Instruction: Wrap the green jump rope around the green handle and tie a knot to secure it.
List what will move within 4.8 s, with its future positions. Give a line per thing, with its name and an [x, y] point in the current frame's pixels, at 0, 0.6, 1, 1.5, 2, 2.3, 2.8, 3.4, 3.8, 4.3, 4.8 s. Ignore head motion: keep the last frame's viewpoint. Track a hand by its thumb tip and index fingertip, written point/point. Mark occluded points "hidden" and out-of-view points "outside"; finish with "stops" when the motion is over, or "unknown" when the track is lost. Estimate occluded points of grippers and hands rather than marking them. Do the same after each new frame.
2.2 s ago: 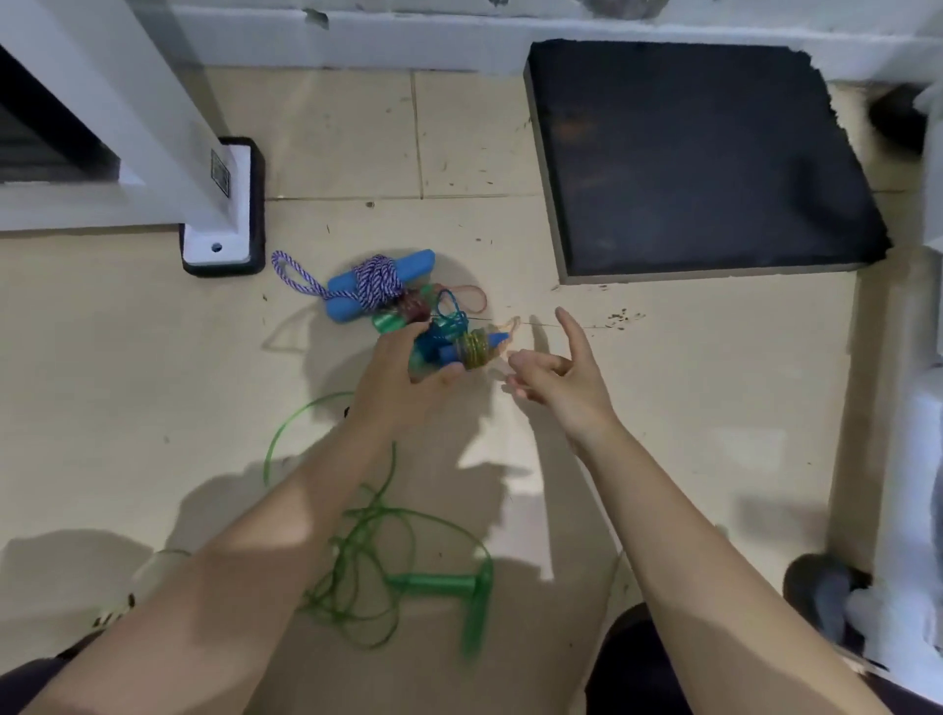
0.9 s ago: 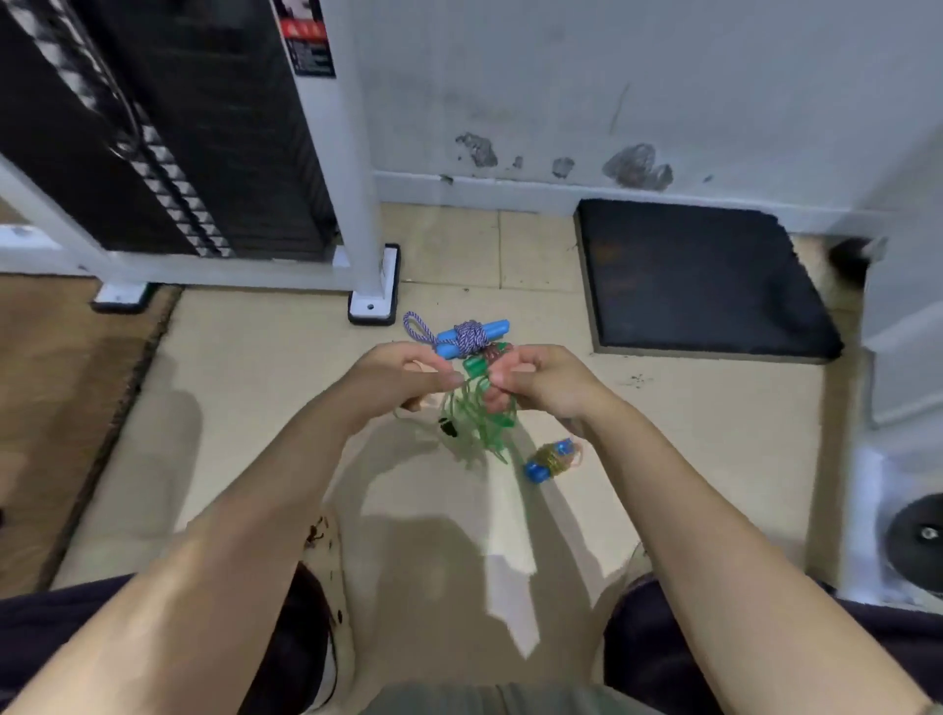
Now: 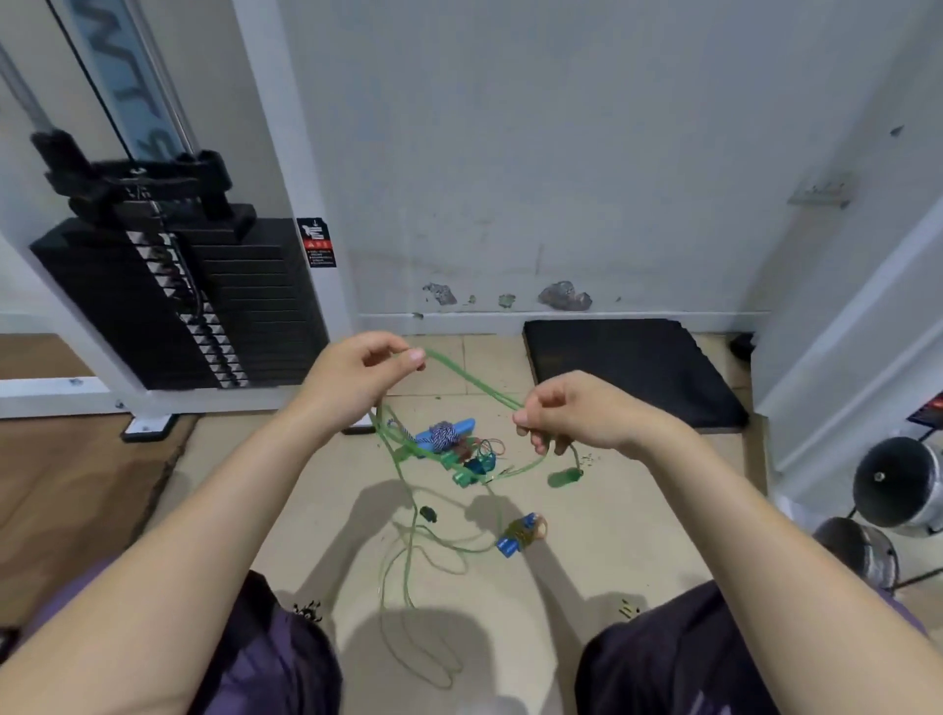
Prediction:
green jump rope with green handles: [442, 450] [447, 433] [481, 463] [477, 422] [447, 473] [449, 439] [457, 452] [478, 453] [454, 460] [460, 463] [463, 450]
left hand: [423, 352]/[421, 368] [425, 368]/[421, 367] [492, 434]/[495, 444] [443, 379]/[443, 390] [476, 403]/[490, 402] [447, 423]/[447, 417] [463, 389]/[473, 420] [436, 378]/[434, 380] [467, 383]/[467, 394] [467, 408]/[473, 393] [453, 394]/[447, 396]
right hand: [515, 416]/[527, 436] [532, 345]/[528, 361] [516, 356]/[508, 348] [537, 352]/[536, 362] [477, 416]/[478, 388] [533, 345]/[536, 362] [467, 416]/[475, 399] [536, 356]/[540, 361] [517, 371]/[499, 371] [478, 402]/[486, 398] [530, 363]/[527, 367]

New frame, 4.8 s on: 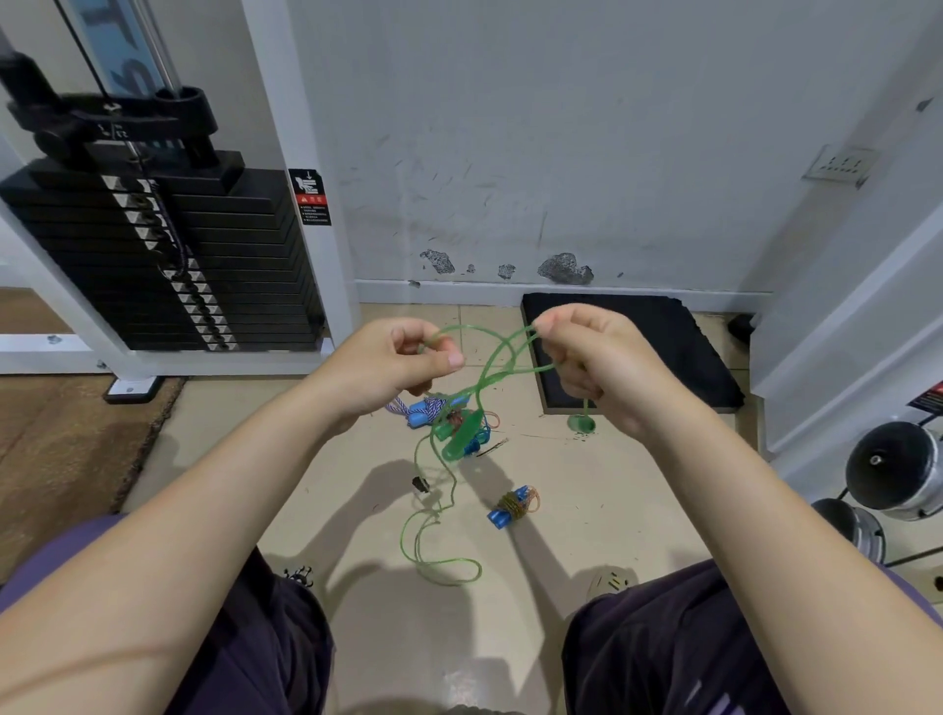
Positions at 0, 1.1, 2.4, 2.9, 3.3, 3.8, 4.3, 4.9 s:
green jump rope with green handles: [469, 420] [489, 427] [451, 430] [442, 393] [445, 428] [441, 425] [440, 325] [467, 392]
left hand: [458, 361]/[452, 363] [487, 404]/[484, 400] [491, 403]/[482, 392] [486, 383]/[472, 367] [479, 403]/[477, 399] [490, 415]/[490, 405] [457, 333]/[451, 351] [486, 414]/[475, 421]
right hand: [541, 331]/[538, 335] [527, 319]/[518, 331] [522, 345]/[526, 342] [538, 343]/[536, 344] [544, 322]/[543, 325] [476, 383]/[480, 381] [504, 347]/[509, 364] [515, 314]/[511, 319]

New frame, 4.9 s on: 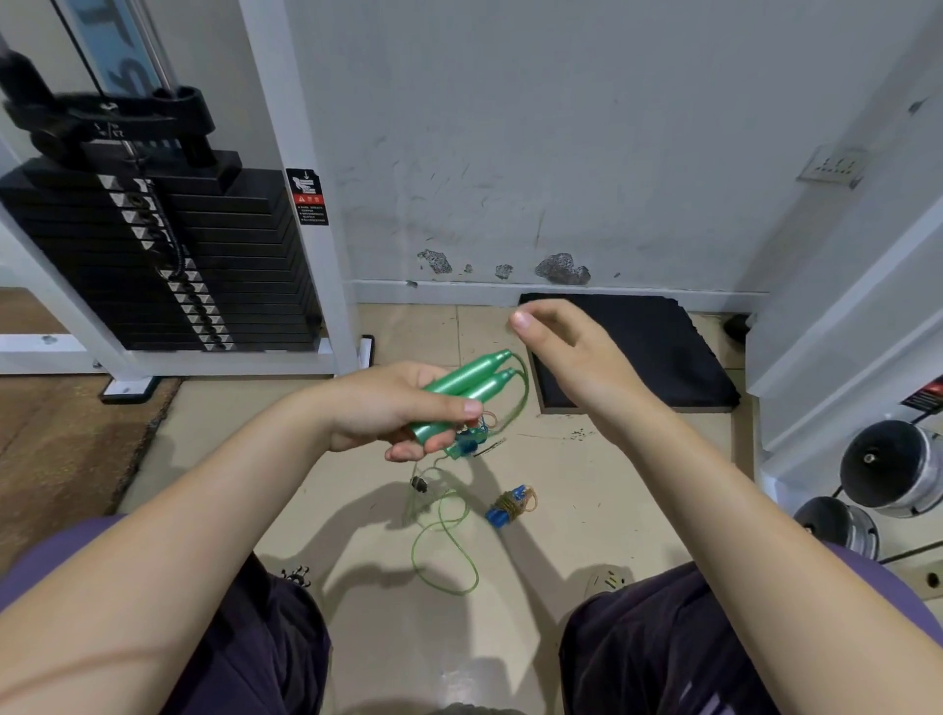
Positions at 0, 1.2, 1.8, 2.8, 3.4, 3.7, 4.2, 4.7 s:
green jump rope with green handles: [464, 391] [469, 421] [487, 422] [447, 310] [475, 372] [499, 415] [486, 415] [495, 428]
left hand: [483, 412]/[472, 419] [469, 450]/[440, 448] [495, 409]/[487, 427] [440, 310]/[439, 333] [467, 364]/[449, 377] [506, 409]/[481, 415] [503, 412]/[470, 444] [496, 440]/[464, 447]
right hand: [512, 313]/[508, 319] [475, 384]/[470, 388] [468, 374]/[494, 392] [476, 358]/[468, 370] [502, 328]/[507, 344] [485, 351]/[501, 374] [474, 346]/[491, 361] [471, 385]/[488, 391]

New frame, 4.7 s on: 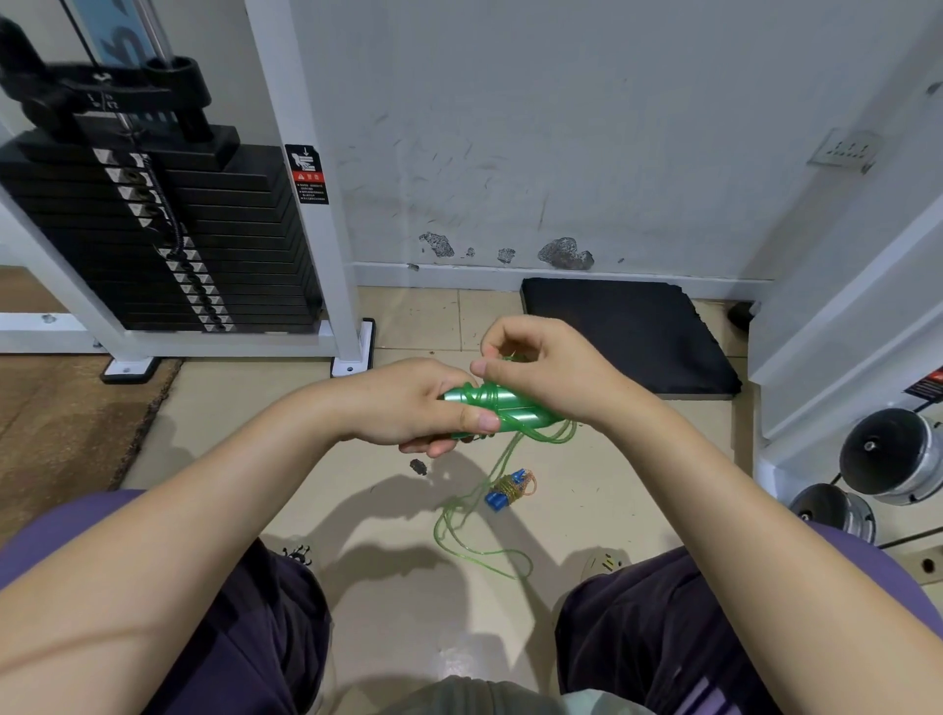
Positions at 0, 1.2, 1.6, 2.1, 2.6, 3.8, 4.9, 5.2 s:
green jump rope with green handles: [497, 408] [498, 397] [494, 409] [469, 316] [435, 280] [489, 398] [446, 329] [475, 385]
left hand: [497, 421]/[465, 427] [500, 404]/[466, 428] [489, 421]/[460, 427] [469, 325]/[449, 355] [423, 271]/[435, 314] [492, 396]/[460, 429] [456, 327]/[421, 359] [480, 395]/[452, 410]
right hand: [472, 366]/[489, 371] [493, 323]/[510, 345] [471, 372]/[482, 359] [486, 309]/[472, 332] [464, 343]/[471, 380] [477, 344]/[485, 369] [472, 343]/[477, 369] [464, 346]/[487, 357]

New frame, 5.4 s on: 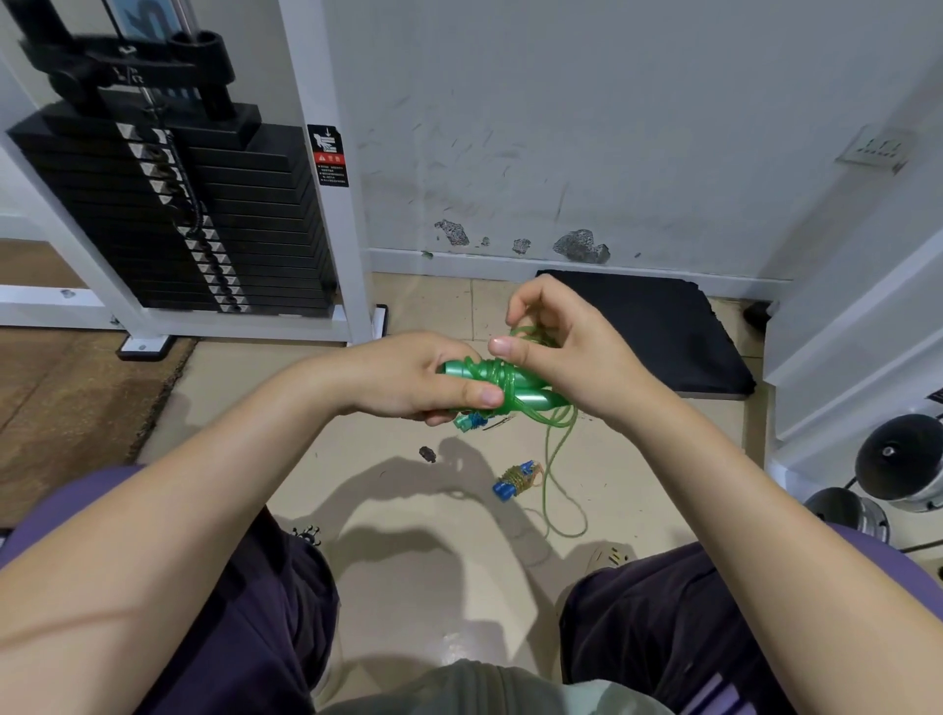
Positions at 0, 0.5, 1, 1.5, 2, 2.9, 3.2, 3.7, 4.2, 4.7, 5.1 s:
green jump rope with green handles: [504, 385] [487, 279] [470, 321] [508, 378] [512, 322] [501, 369] [497, 381] [500, 361] [457, 278] [489, 374] [491, 375]
left hand: [511, 397]/[470, 403] [481, 280]/[473, 313] [482, 326]/[443, 348] [516, 389]/[475, 398] [510, 330]/[491, 353] [498, 378]/[475, 395] [512, 385]/[491, 407] [525, 382]/[473, 391] [473, 259]/[457, 314] [505, 383]/[461, 400] [512, 397]/[459, 395]
right hand: [489, 347]/[509, 332] [509, 308]/[488, 298] [490, 328]/[512, 358] [494, 342]/[522, 326] [548, 269]/[495, 296] [508, 315]/[530, 349] [491, 325]/[511, 352] [505, 320]/[527, 323] [481, 341]/[487, 331] [502, 343]/[511, 349] [500, 351]/[515, 339]

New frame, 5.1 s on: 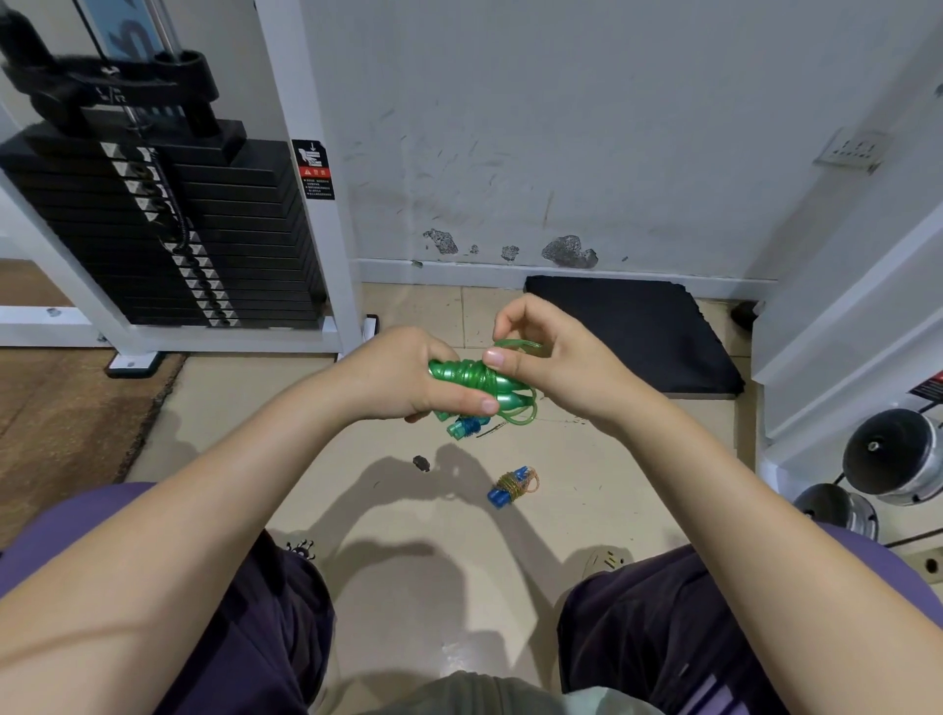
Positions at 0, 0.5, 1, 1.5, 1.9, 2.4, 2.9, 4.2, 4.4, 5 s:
green jump rope with green handles: [477, 383] [472, 369] [473, 373] [440, 319] [445, 331] [457, 341] [462, 339] [470, 348] [469, 346] [462, 373]
left hand: [497, 405]/[446, 404] [499, 384]/[463, 397] [501, 366]/[512, 331] [446, 297]/[452, 303] [454, 302]/[453, 311] [465, 306]/[478, 320] [471, 308]/[493, 320] [478, 313]/[507, 331] [483, 313]/[494, 329] [485, 345]/[475, 356]
right hand: [485, 360]/[500, 348] [483, 345]/[483, 348] [491, 316]/[466, 344] [497, 339]/[491, 335] [495, 335]/[482, 328] [506, 306]/[512, 297] [514, 312]/[510, 295] [510, 312]/[515, 311] [516, 298]/[506, 307] [503, 348]/[508, 338]

